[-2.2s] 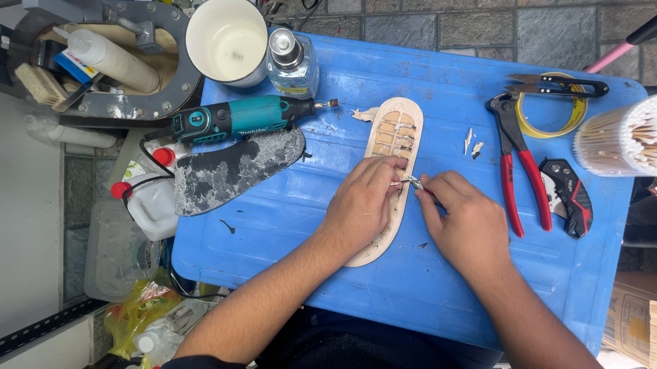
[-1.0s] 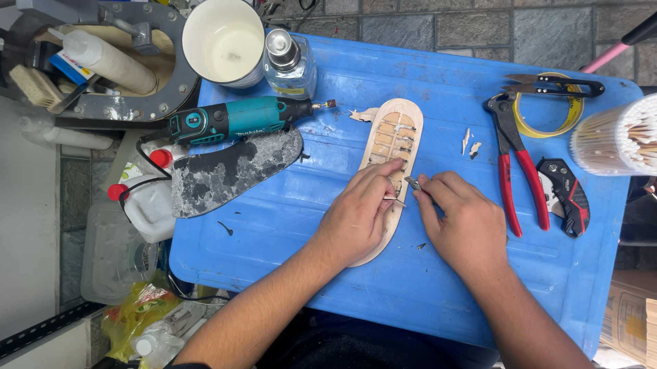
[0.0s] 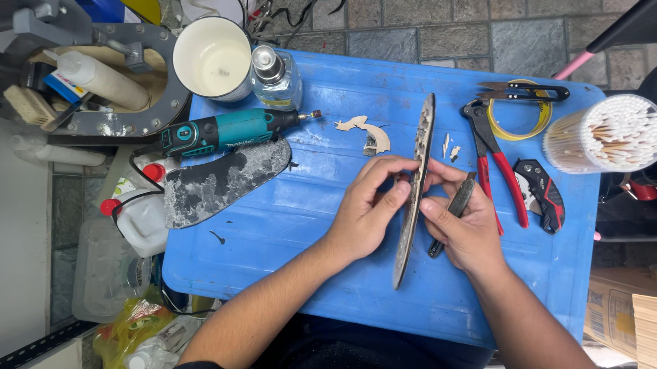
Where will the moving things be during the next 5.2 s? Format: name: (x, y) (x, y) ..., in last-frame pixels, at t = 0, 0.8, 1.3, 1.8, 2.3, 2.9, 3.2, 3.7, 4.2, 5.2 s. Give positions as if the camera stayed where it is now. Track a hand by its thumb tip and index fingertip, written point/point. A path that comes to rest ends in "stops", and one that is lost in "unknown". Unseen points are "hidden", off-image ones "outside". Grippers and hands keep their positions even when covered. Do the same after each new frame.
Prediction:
beige shoe sole: (415, 191) (411, 198) (405, 195) (405, 195) (407, 198) (414, 218) (425, 230) (418, 223) (411, 230) (407, 232)
slim dark craft knife: (454, 211) (453, 207) (448, 213) (447, 214) (450, 204) (464, 198) (470, 202) (465, 196) (457, 196) (453, 199)
left hand: (409, 186)/(414, 169) (410, 203)/(412, 175) (405, 200)/(406, 171) (409, 202)/(412, 179) (412, 209)/(412, 195) (382, 157)/(389, 137) (402, 171)/(407, 161) (382, 166)/(394, 130) (383, 158)/(395, 136) (383, 157)/(378, 151)
right hand: (426, 206)/(431, 164) (440, 212)/(430, 179) (427, 212)/(422, 173) (422, 209)/(422, 168) (442, 202)/(428, 175) (452, 200)/(443, 183) (446, 213)/(442, 192) (449, 192)/(444, 185) (442, 193)/(434, 181) (429, 194)/(423, 187)

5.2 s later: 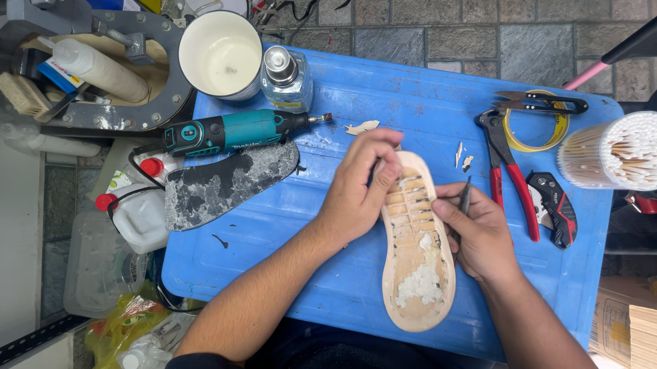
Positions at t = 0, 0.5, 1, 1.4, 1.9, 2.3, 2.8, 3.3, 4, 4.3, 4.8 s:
beige shoe sole: (416, 241) (369, 217) (368, 196) stops
slim dark craft knife: (462, 208) (487, 217) (471, 200) (461, 204) (451, 203) (448, 203) (451, 210) (456, 204) (448, 208) (470, 220) (452, 198)
left hand: (397, 165)/(392, 159) (400, 203)/(423, 168) (420, 229)/(420, 168) (411, 240)/(421, 179) (410, 234)/(416, 185) stops
right hand: (438, 203)/(432, 194) (501, 196)/(493, 175) (450, 198)/(458, 181) (449, 205)/(455, 189) (443, 203)/(445, 191) (443, 208)/(442, 193) (447, 216)/(444, 204) (449, 204)/(451, 192) (447, 215)/(442, 201) (453, 223)/(454, 206) (447, 201)/(448, 186)

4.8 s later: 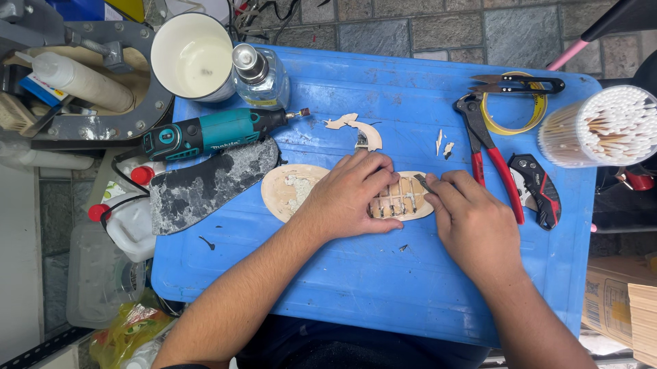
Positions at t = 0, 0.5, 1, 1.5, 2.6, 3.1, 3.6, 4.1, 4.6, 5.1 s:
slim dark craft knife: (433, 192) (429, 191) (429, 191) (429, 200) (428, 191) (448, 195) (448, 194) (442, 192) (424, 184) (425, 189)
left hand: (396, 230)/(393, 182) (395, 230)/(393, 183) (396, 228)/(394, 182) (397, 229)/(394, 183) (397, 230)/(394, 183) (394, 197)/(410, 186) (403, 186)/(399, 178) (404, 175)/(397, 173) (389, 176)/(394, 171) (389, 177)/(394, 167)

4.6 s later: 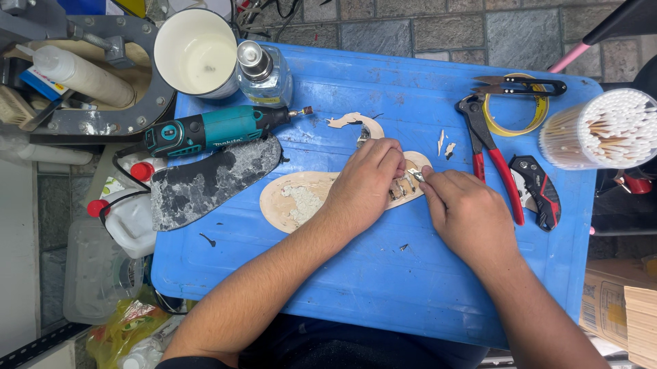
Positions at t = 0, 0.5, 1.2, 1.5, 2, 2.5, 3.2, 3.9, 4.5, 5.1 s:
slim dark craft knife: (426, 183) (428, 188) (424, 187) (426, 192) (427, 199) (428, 203) (429, 206) (439, 217) (422, 189) (425, 240)
right hand: (423, 186)/(426, 179) (426, 192)/(428, 183) (420, 190)/(423, 178) (421, 195)/(424, 188) (425, 204)/(424, 194) (430, 210)/(430, 201) (434, 213)/(426, 202) (436, 224)/(433, 211) (422, 194)/(422, 181) (414, 242)/(414, 233)

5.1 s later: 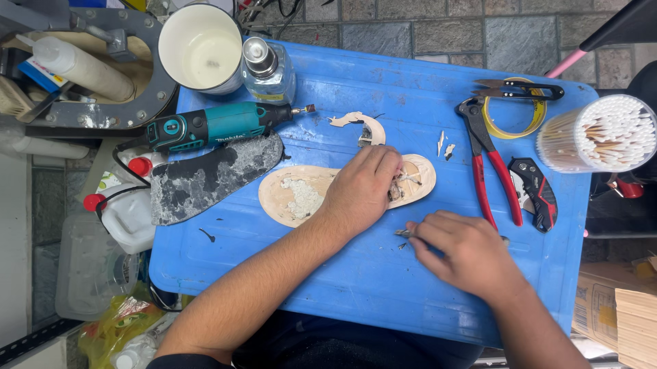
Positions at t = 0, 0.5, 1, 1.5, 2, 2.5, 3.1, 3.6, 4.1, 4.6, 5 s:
beige shoe sole: (347, 190) (347, 193) (343, 194) (345, 193) (346, 192) (347, 192) (346, 194) (346, 193) (344, 195) (356, 201) (363, 175)
slim dark craft knife: (426, 240) (464, 181) (432, 181) (439, 199) (435, 203) (429, 200) (435, 208) (431, 203) (426, 208) (451, 191) (453, 201)
left hand: (387, 177)/(395, 165) (402, 198)/(418, 185) (413, 213)/(409, 191) (404, 191)/(400, 182) (393, 184)/(397, 178) (393, 183)/(396, 175) (386, 184)/(393, 172) (386, 186)/(391, 172) (384, 178)/(390, 169) (404, 199)/(407, 189) (403, 179)/(404, 174)
right hand: (415, 242)/(415, 233) (461, 192)/(467, 174) (431, 191)/(429, 170) (431, 206)/(428, 181) (424, 206)/(423, 184) (421, 203)/(420, 187) (420, 213)/(420, 193) (414, 204)/(419, 185) (413, 211)/(414, 193) (423, 195)/(427, 187) (437, 173)/(437, 173)

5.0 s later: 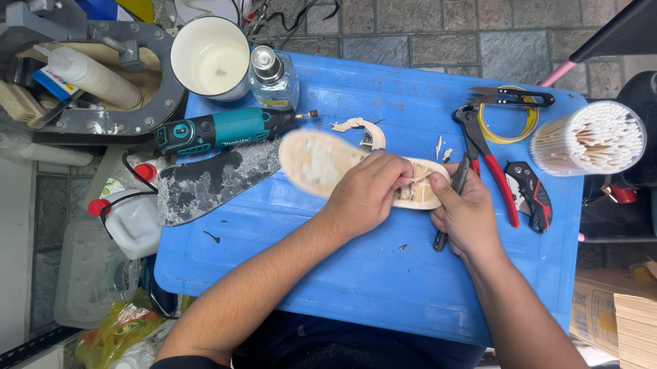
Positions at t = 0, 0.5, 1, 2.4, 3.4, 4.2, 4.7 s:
beige shoe sole: (365, 175) (365, 165) (361, 161) (352, 171) stops
slim dark craft knife: (452, 201) (455, 189) (445, 162) (420, 164) (433, 166) (416, 159) (417, 164)
left hand: (404, 178)/(405, 173) (417, 175)/(409, 167) (406, 171)/(400, 162) (398, 175)/(386, 166) stops
right hand: (436, 174)/(436, 175) (433, 175)/(430, 170) (426, 165)/(434, 146) (414, 170)/(416, 155) (431, 173)/(433, 161) (415, 167)/(416, 152) (423, 173)/(416, 158)

